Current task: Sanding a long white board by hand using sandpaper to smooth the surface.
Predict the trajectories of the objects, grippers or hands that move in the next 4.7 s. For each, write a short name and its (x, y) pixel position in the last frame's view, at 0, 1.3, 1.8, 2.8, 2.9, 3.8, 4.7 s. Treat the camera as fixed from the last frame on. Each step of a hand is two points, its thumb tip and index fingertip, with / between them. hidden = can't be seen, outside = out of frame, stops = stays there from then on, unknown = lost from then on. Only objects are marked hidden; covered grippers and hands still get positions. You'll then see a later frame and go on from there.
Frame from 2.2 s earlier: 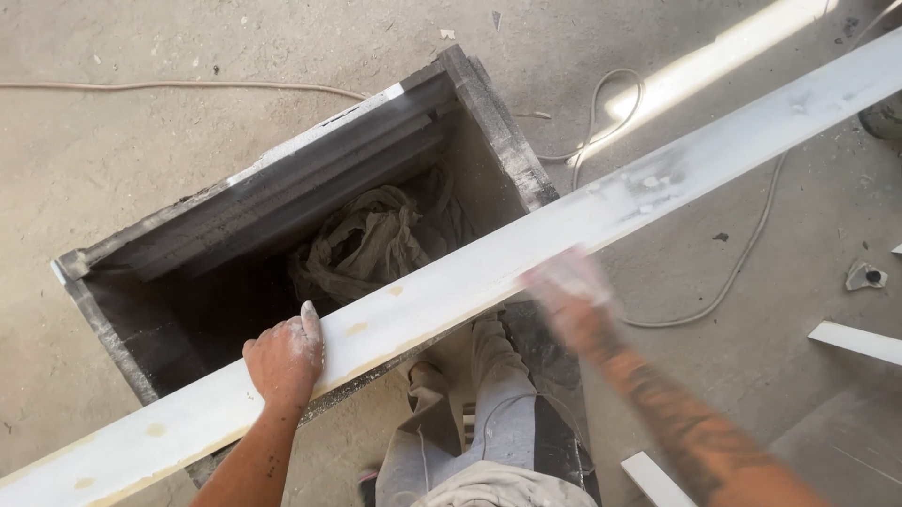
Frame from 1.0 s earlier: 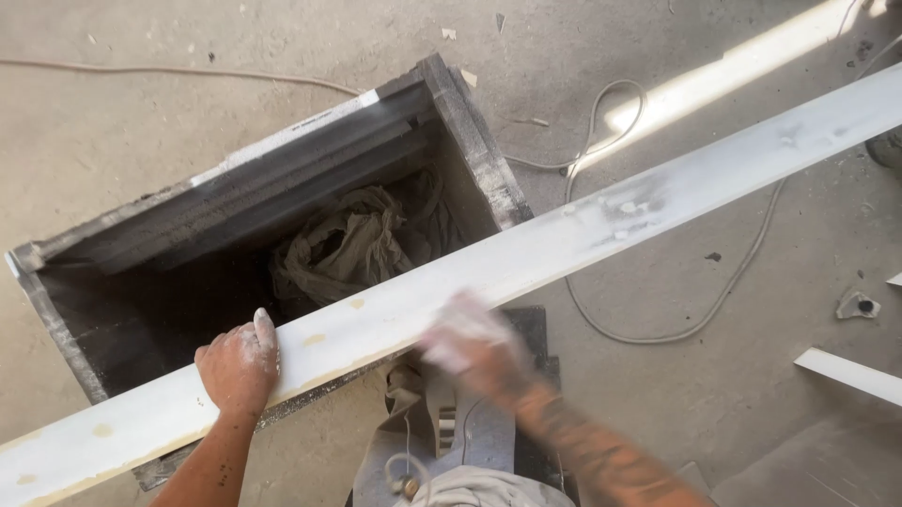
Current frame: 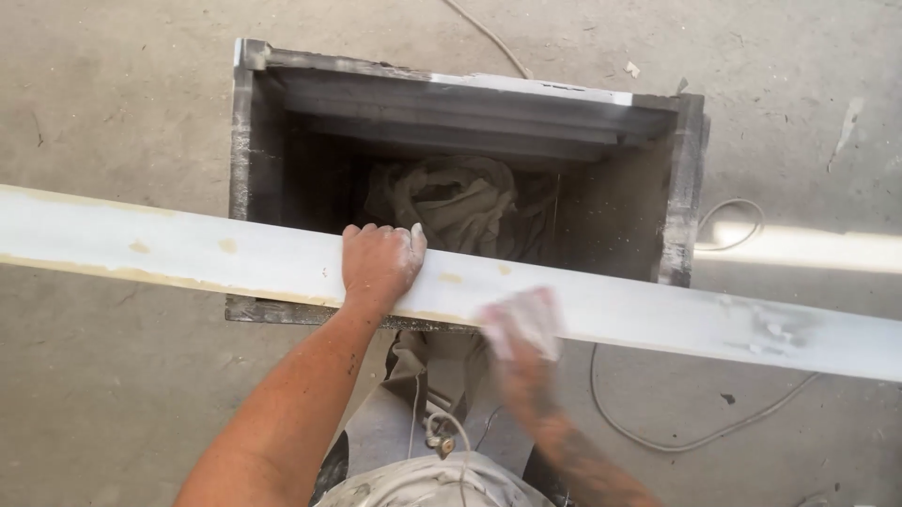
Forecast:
pink folded sandpaper: (519, 323) (424, 316) (481, 299) (686, 311) (539, 284) (745, 331) (456, 317)
right hand: (506, 331)/(491, 314) (411, 329)/(401, 314) (497, 328)/(502, 293) (661, 310)/(670, 290) (531, 303)/(530, 282) (704, 327)/(706, 300) (458, 338)/(453, 312)

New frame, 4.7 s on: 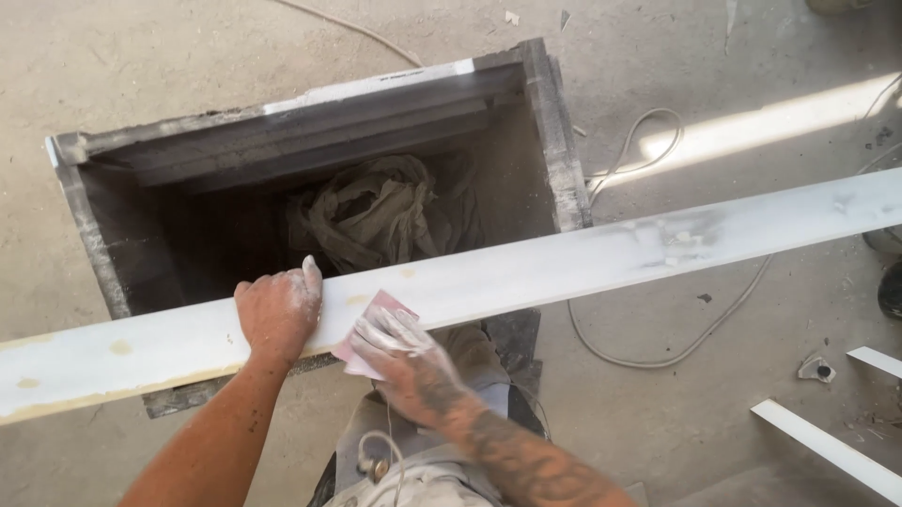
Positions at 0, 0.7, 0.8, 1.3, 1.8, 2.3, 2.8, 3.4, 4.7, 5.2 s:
long white board: (426, 293) (417, 289) (420, 270) (468, 222) (468, 222) (453, 215) (469, 211) (476, 203) stops
pink folded sandpaper: (375, 335) (429, 385) (501, 372) (463, 337) (417, 375) (456, 258) (438, 262) (367, 263) (376, 269) (388, 275)
left hand: (308, 259)/(303, 306) (297, 254)/(297, 301) (301, 239)/(305, 286) (461, 280)/(455, 286) (385, 350)/(386, 360) (477, 272)/(475, 253) (449, 271)/(445, 242) (378, 266)/(394, 248) (389, 279)/(383, 246) (410, 284)/(410, 265)
right hand: (384, 354)/(368, 332) (428, 374)/(415, 348) (505, 361)/(510, 331) (476, 325)/(490, 257) (475, 300)/(467, 286) (553, 183)/(567, 144) (557, 172)/(578, 137) stops

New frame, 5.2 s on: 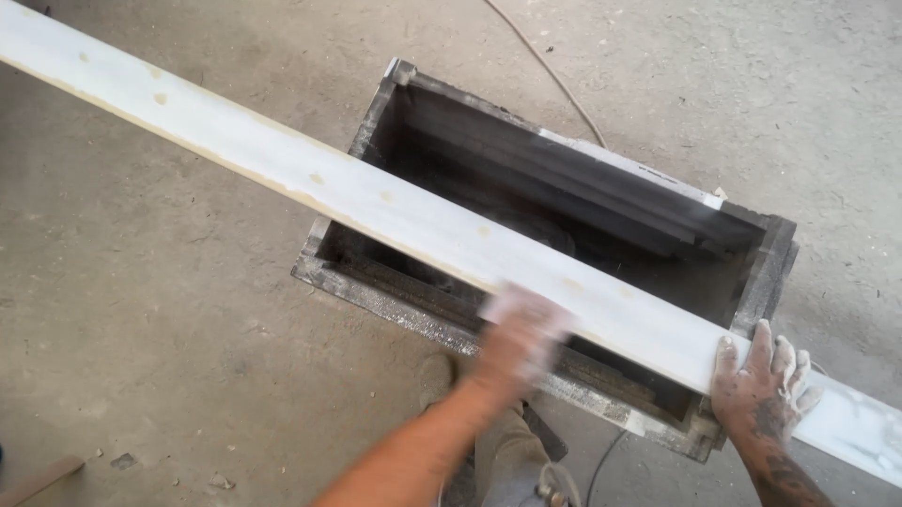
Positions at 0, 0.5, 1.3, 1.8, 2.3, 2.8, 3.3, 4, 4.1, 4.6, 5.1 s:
pink folded sandpaper: (528, 314) (561, 332) (414, 270) (445, 284) (508, 314) (561, 331) (579, 339) (390, 258) (431, 274) (375, 214) (405, 208)
left hand: (544, 335)/(550, 320) (583, 357)/(593, 333) (445, 284)/(461, 280) (474, 297)/(488, 294) (528, 324)/(554, 319) (571, 343)/(598, 341) (587, 356)/(604, 362) (424, 269)/(440, 267) (463, 280)/(469, 266) (421, 219)/(419, 207) (440, 220)/(454, 208)

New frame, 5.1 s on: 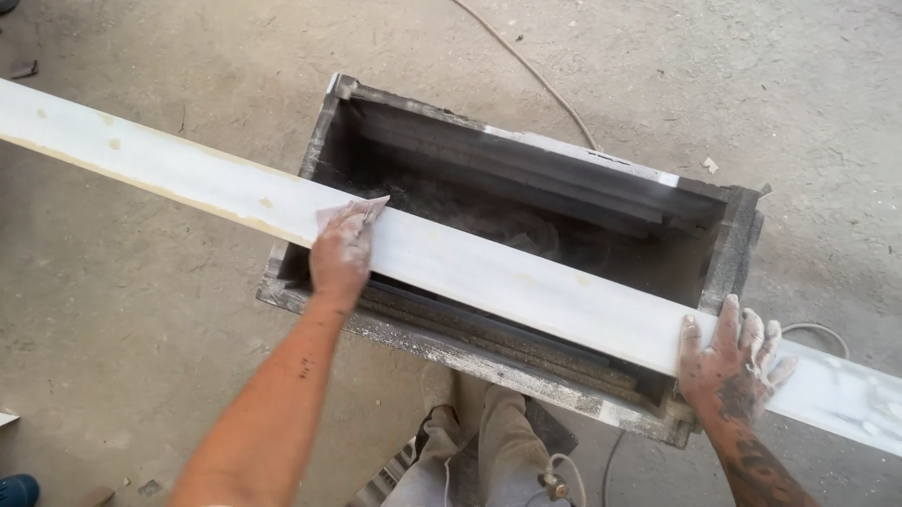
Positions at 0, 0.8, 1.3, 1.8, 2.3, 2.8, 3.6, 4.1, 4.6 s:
pink folded sandpaper: (350, 220) (563, 298) (488, 269) (411, 246) (365, 236) (541, 279) (632, 310) (634, 318) (607, 326)
left hand: (385, 228)/(401, 214) (566, 308)/(571, 299) (506, 273)/(512, 268) (437, 246)/(452, 241) (392, 233)/(409, 221) (552, 299)/(560, 292) (639, 326)/(642, 315) (635, 338)/(638, 325) (616, 337)/(606, 328)

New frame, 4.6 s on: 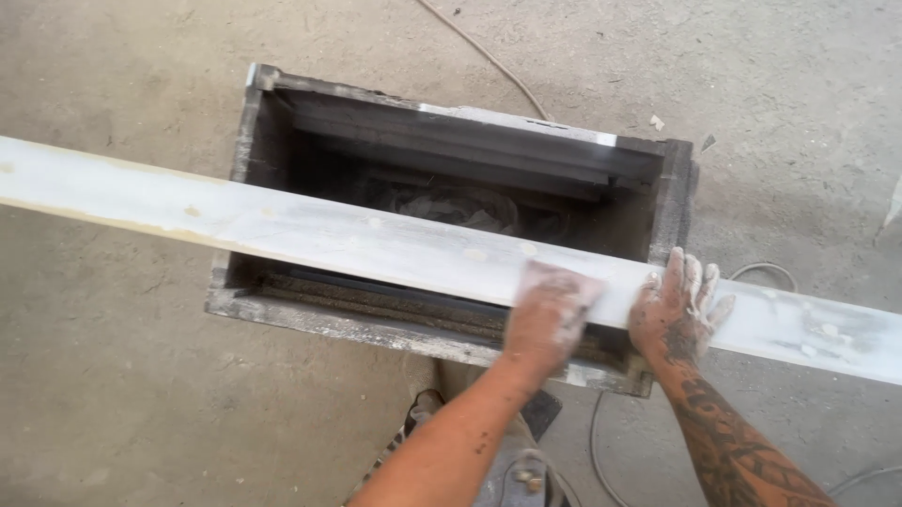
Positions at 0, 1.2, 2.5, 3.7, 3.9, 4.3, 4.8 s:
pink folded sandpaper: (561, 289) (408, 256) (461, 272) (457, 260) (498, 275) (537, 341) (570, 331)
left hand: (570, 299)/(561, 291) (445, 257)/(444, 251) (476, 291)/(490, 265) (468, 272)/(501, 252) (519, 291)/(535, 287) (529, 338)/(540, 369) (398, 214)/(380, 235)
right hand: (651, 281)/(677, 254) (653, 285)/(678, 254) (650, 284)/(675, 254) (649, 283)/(674, 253) (648, 281)/(671, 252) (514, 357)/(537, 321) (578, 325)/(589, 290)

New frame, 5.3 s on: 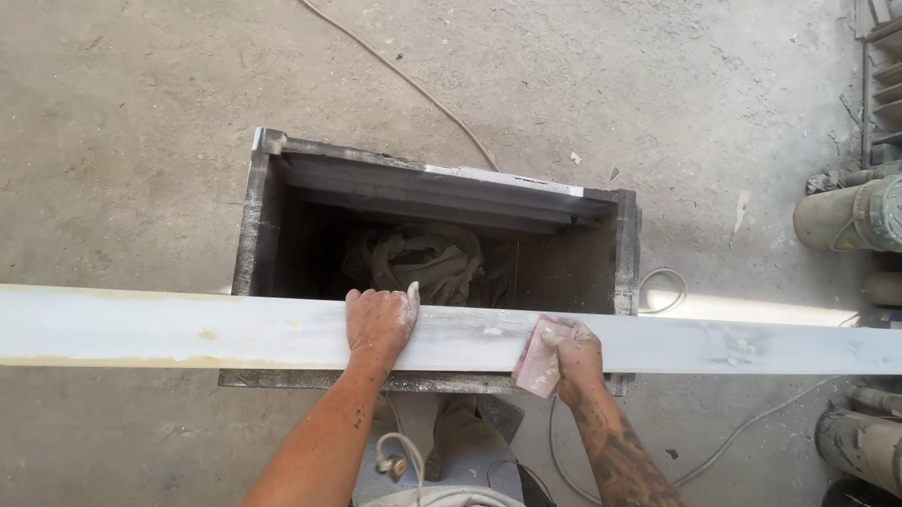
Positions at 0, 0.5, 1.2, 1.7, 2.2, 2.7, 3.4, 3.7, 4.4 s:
pink folded sandpaper: (540, 356) (561, 358) (540, 353) (556, 355) (552, 349) (554, 352) (541, 354) (532, 351) outside
left hand: (419, 289)/(400, 315) (418, 288)/(402, 314) (419, 289)/(403, 312) (420, 288)/(404, 313) (418, 288)/(402, 313) (419, 286)/(403, 312) (420, 287)/(403, 313) (419, 288)/(401, 312) (554, 372)/(555, 333)
right hand: (547, 330)/(552, 323) (556, 324)/(565, 326) (543, 323)/(545, 320) (543, 321)/(550, 323) (546, 315)/(547, 317) (543, 311)/(548, 314) (541, 320)/(544, 321) (527, 314)/(541, 311) outside

